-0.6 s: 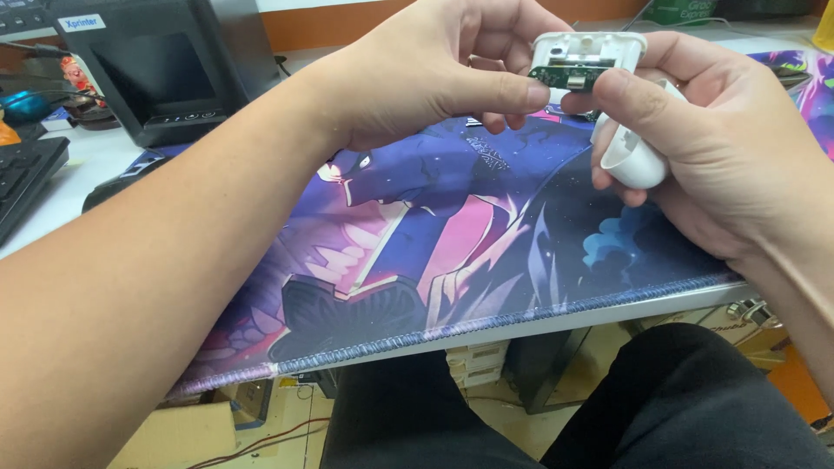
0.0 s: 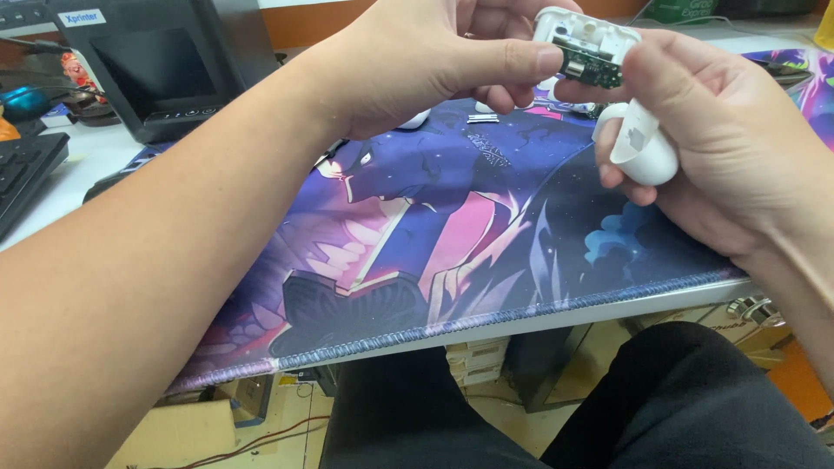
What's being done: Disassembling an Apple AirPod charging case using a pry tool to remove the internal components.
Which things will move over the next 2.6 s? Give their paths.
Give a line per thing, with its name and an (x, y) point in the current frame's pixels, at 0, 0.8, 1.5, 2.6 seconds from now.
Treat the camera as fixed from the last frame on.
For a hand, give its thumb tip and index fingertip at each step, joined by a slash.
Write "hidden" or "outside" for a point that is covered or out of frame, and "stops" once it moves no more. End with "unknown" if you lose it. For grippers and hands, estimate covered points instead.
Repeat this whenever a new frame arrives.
white AirPod case outer shell: (644, 146) (665, 141) (643, 151) (650, 156)
left hand: (552, 72)/(568, 39) (559, 72)/(577, 40) (564, 69)/(582, 13) (606, 55)/(582, 42)
right hand: (627, 44)/(585, 57) (639, 46)/(614, 79) (588, 82)/(578, 70) (611, 75)/(572, 85)

